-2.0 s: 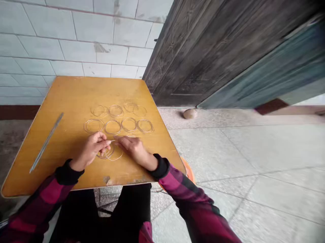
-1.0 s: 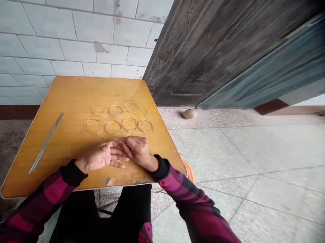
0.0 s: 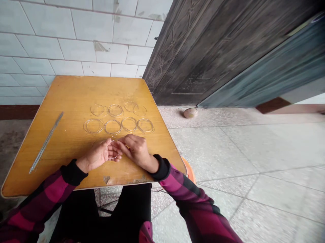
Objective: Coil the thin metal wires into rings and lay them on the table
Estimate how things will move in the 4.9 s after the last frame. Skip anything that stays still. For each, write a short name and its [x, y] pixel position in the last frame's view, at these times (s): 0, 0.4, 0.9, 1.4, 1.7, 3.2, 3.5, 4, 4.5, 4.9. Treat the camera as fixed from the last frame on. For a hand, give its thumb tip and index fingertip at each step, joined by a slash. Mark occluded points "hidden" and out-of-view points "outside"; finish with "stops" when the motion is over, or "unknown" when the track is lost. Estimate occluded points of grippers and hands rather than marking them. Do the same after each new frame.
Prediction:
thin metal wire ring: [115, 150] [115, 145] [117, 143] [131, 140] stops
thin metal wire: hidden hidden hidden hidden hidden hidden [39, 140] [44, 121] [103, 123] [118, 135]
left hand: [110, 137]/[118, 147] [108, 136]/[116, 144] [111, 137]/[109, 137] [108, 138]/[106, 134] [107, 137]/[106, 133] [44, 138]/[43, 138] [45, 138]/[43, 137] [42, 129]/[41, 129] [102, 121]/[99, 121] [114, 130]/[111, 129]
right hand: [118, 142]/[120, 146] [121, 138]/[123, 143] [122, 138]/[122, 142] [136, 131]/[136, 135] [138, 135]/[138, 139] [138, 127]/[138, 128] [139, 127]/[138, 128] [138, 127]/[137, 128] [134, 128]/[131, 127] [126, 146]/[120, 142]

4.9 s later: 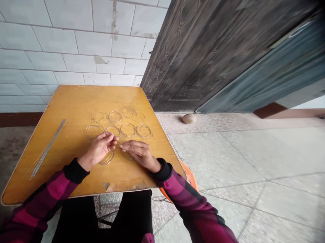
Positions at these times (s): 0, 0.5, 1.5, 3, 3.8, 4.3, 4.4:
thin metal wire: [117, 140] [112, 140] [119, 155] [119, 159] [119, 158] [120, 164] [120, 163]
left hand: [113, 136]/[110, 136] [102, 134]/[102, 136] [112, 144]/[108, 155] [118, 150]/[114, 160] [118, 152]/[119, 154] [119, 164]/[119, 169] [118, 162]/[118, 167]
right hand: [124, 152]/[118, 148] [141, 167]/[136, 164] [131, 146]/[137, 162] [123, 156]/[124, 163] [122, 156]/[128, 163] [122, 166]/[123, 169] [121, 164]/[122, 166]

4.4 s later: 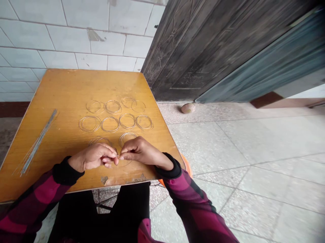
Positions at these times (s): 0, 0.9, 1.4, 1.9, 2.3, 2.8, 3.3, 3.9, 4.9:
thin metal wire: [119, 158] [117, 155] [116, 136] [124, 140] [125, 132] [123, 130] [122, 134] [121, 141] [121, 132]
left hand: [116, 157]/[117, 163] [117, 153]/[113, 156] [109, 135]/[107, 137] [117, 136]/[114, 138] [121, 129]/[118, 131] [120, 126]/[117, 127] [118, 126]/[116, 126] [116, 133]/[115, 134] [114, 129]/[111, 129]
right hand: [120, 159]/[120, 160] [119, 150]/[119, 153] [119, 146]/[122, 118] [125, 128]/[121, 124] [124, 123]/[122, 124] [123, 117]/[124, 120] [124, 119]/[123, 121] [121, 126]/[121, 126] [123, 156]/[129, 101]

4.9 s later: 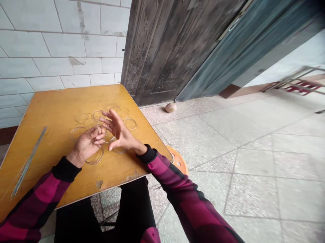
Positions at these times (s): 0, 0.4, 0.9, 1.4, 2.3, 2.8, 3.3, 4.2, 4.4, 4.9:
left hand: [99, 132]/[98, 133] [100, 134]/[98, 134] [100, 135]/[97, 136] [104, 135]/[102, 137] [106, 134]/[103, 138] [106, 135]/[102, 139] [105, 134]/[102, 138] [104, 134]/[102, 137] [104, 135]/[102, 137] [100, 134]/[99, 135]
right hand: [110, 153]/[108, 108] [109, 156]/[108, 110] [109, 158]/[106, 111] [110, 154]/[110, 112] [114, 155]/[109, 109] [113, 150]/[110, 114] [111, 150]/[112, 113] [111, 149]/[114, 109] [111, 147]/[115, 110] [115, 122]/[110, 120]

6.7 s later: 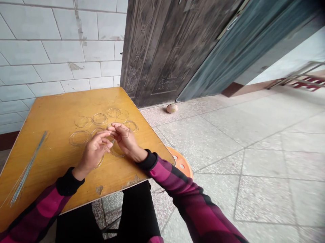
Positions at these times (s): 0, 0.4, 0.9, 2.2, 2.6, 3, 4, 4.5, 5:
thin metal wire: [110, 138] [109, 137] [103, 136] [106, 140] [103, 136] [102, 138] [102, 145] [102, 138] [115, 130]
left hand: [112, 144]/[110, 134] [109, 142]/[110, 143] [95, 131]/[97, 134] [102, 138]/[104, 145] [95, 132]/[98, 136] [94, 132]/[93, 134] [96, 135]/[95, 140] [93, 128]/[97, 132] [91, 127]/[94, 129]
right hand: [114, 125]/[113, 125] [110, 126]/[109, 127] [113, 124]/[113, 130] [112, 137]/[108, 140] [113, 131]/[111, 135] [112, 130]/[110, 134] [109, 134]/[107, 138] [109, 129]/[108, 132] [120, 117]/[122, 119]

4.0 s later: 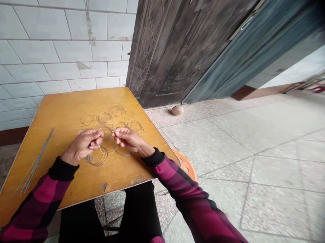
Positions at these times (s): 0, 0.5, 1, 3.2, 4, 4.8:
thin metal wire: [109, 142] [108, 136] [121, 128] [142, 142] [142, 142] hidden
thin metal wire: hidden hidden hidden [25, 173] [99, 131] [110, 131]
left hand: [103, 133]/[101, 138] [100, 126]/[103, 130] [98, 125]/[100, 127] [35, 155]/[32, 156] [92, 128]/[87, 126] [97, 116]/[99, 119]
right hand: [115, 133]/[113, 136] [115, 128]/[114, 131] [127, 117]/[128, 118] [156, 166]/[153, 164] [119, 146]/[114, 138] [133, 148]/[126, 143]

